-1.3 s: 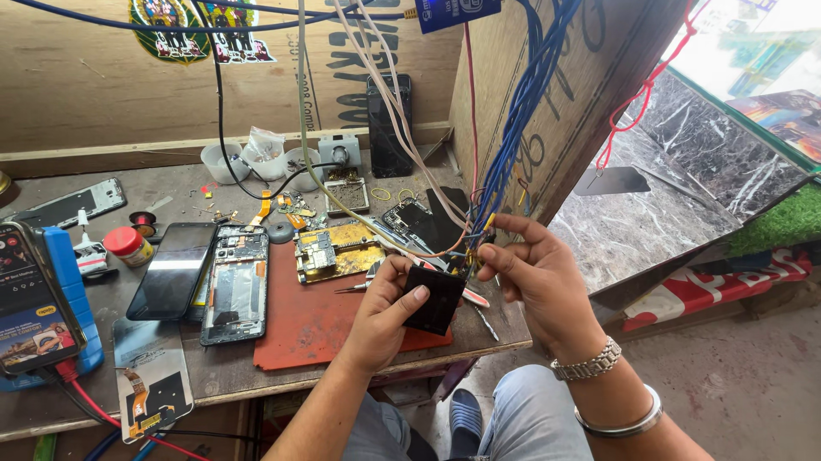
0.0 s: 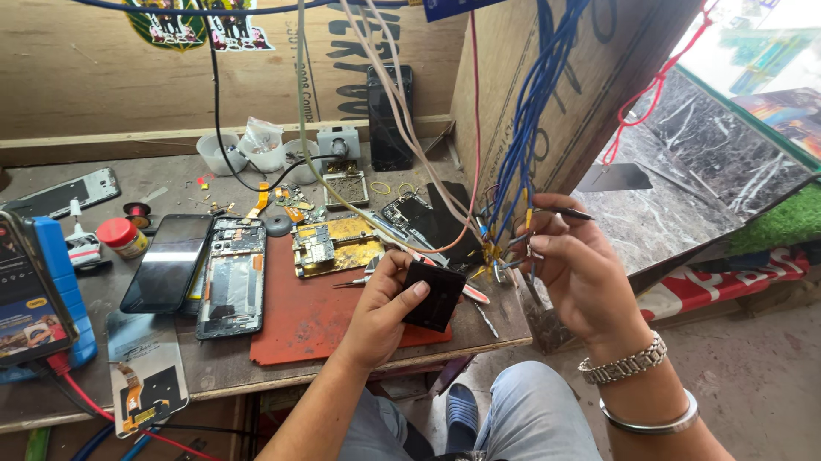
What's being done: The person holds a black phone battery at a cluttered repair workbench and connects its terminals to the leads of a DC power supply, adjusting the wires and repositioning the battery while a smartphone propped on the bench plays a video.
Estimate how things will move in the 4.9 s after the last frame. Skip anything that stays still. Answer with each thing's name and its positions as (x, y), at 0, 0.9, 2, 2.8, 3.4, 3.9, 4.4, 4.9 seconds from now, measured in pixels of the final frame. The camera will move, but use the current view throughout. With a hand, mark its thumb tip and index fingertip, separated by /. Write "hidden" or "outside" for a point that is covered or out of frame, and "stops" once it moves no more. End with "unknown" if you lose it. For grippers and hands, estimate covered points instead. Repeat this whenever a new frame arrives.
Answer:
black phone battery: (434, 296) (432, 296) (434, 294) (439, 291) (431, 294) (333, 307) (299, 348) (299, 345)
bundle of blue power supply leads: (527, 128) (525, 135) (514, 202) (519, 199) (518, 148) (515, 154) stops
left hand: (423, 285)/(420, 267) (423, 283)/(420, 269) (425, 283)/(417, 275) (427, 286)/(420, 274) (421, 285)/(414, 264) (311, 305)/(303, 274) (281, 341)/(280, 320) (280, 334)/(280, 316)
right hand: (541, 241)/(536, 202) (563, 234)/(557, 199) (507, 220)/(513, 205) (522, 225)/(526, 216) (544, 223)/(544, 213) (533, 281)/(524, 286) (390, 284)/(377, 274) (370, 267)/(365, 253)

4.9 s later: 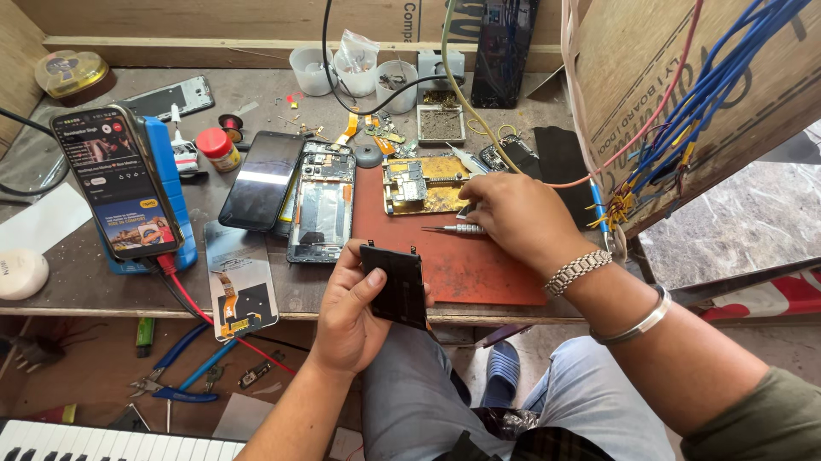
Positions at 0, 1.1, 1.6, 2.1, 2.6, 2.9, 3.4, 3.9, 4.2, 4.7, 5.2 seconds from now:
black phone battery: (395, 287) (469, 279) (446, 278) (447, 279) (485, 278) (573, 255) (576, 241) (568, 245) (567, 245) (560, 243) (563, 255)
small silver screwdriver: (459, 228) (512, 271) (521, 246) (517, 223) (530, 229) hidden hidden hidden hidden hidden hidden
left hand: (378, 272)/(377, 253) (468, 275)/(458, 252) (439, 266)/(433, 245) (443, 269)/(437, 246) (490, 272)/(486, 238) (574, 252)/(572, 230) (583, 239)/(585, 203) (583, 241)/(581, 202) (582, 243)/(581, 203) (577, 238)/(576, 204) (579, 250)/(581, 216)
right hand: (470, 214)/(465, 197) (537, 309)/(540, 299) (544, 268)/(545, 256) (529, 240)/(533, 234) (598, 263)/(586, 252) (626, 249)/(616, 236) (636, 229)/(623, 217) (629, 233)/(611, 222) (627, 234)/(609, 222) (636, 240)/(626, 220) (705, 255)/(698, 230)

